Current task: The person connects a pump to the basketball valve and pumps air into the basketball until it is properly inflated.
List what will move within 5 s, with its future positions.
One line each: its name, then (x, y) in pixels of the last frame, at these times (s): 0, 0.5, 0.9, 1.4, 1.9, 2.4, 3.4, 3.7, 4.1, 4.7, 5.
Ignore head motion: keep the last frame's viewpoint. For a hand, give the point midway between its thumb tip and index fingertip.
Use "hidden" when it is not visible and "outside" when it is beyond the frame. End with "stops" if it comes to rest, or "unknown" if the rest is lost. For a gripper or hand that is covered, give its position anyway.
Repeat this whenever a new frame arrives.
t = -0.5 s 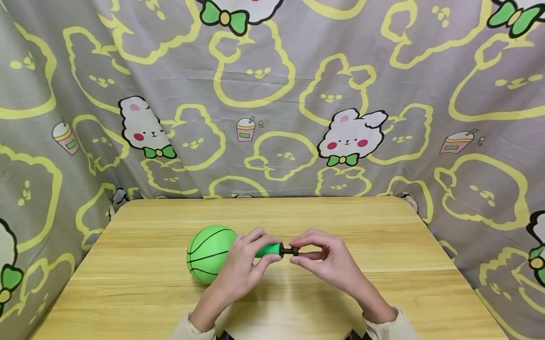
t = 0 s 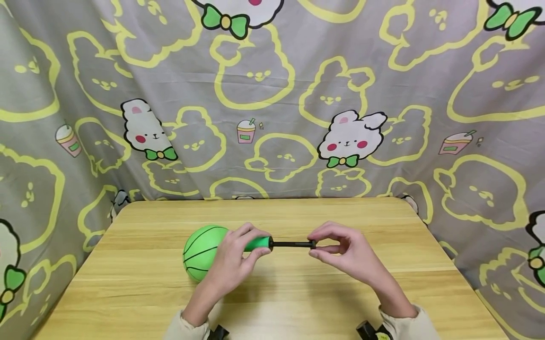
small green basketball: (209, 254) (208, 253) (211, 255) (215, 255) (219, 255) (227, 255) (230, 254) (230, 254) (231, 254) (236, 254) (236, 254)
green hand pump with black plunger: (260, 244) (258, 241) (266, 246) (271, 249) (276, 248) (282, 249) (279, 255) (280, 254) (283, 252) (290, 256) (290, 256)
left hand: (272, 246) (270, 244) (280, 248) (287, 252) (271, 246) (246, 251) (250, 252) stops
right hand: (312, 250) (323, 245) (309, 248) (294, 253) (303, 250) (306, 251) (259, 257) (257, 257) (259, 257) (266, 261) (267, 261)

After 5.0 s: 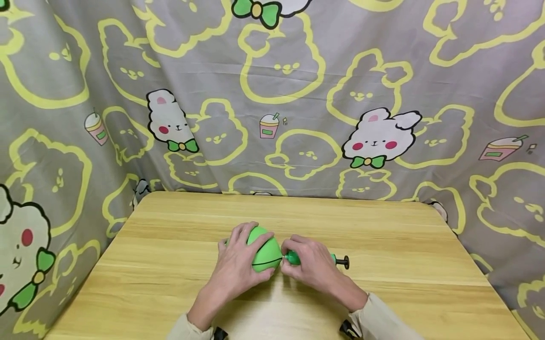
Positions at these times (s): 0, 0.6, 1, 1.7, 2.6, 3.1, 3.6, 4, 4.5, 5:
green hand pump with black plunger: (312, 259) (313, 259) (313, 261) (313, 263) (316, 265) (318, 266) (320, 266) (320, 269) (325, 269) (335, 269)
right hand: (287, 262) (288, 262) (287, 262) (285, 262) (289, 263) (291, 266) (293, 267) (293, 268) (299, 268) (314, 262)

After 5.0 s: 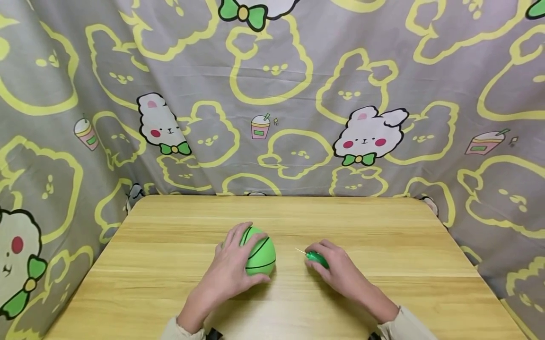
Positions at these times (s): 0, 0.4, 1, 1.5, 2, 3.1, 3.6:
small green basketball: (250, 255) (251, 258) (257, 257) (262, 262) (266, 263) (269, 263) (271, 266)
green hand pump with black plunger: (328, 265) (340, 260) (341, 264) (338, 268) stops
right hand: (306, 260) (323, 251) (334, 256) (330, 258) (331, 258) (334, 260) (338, 265)

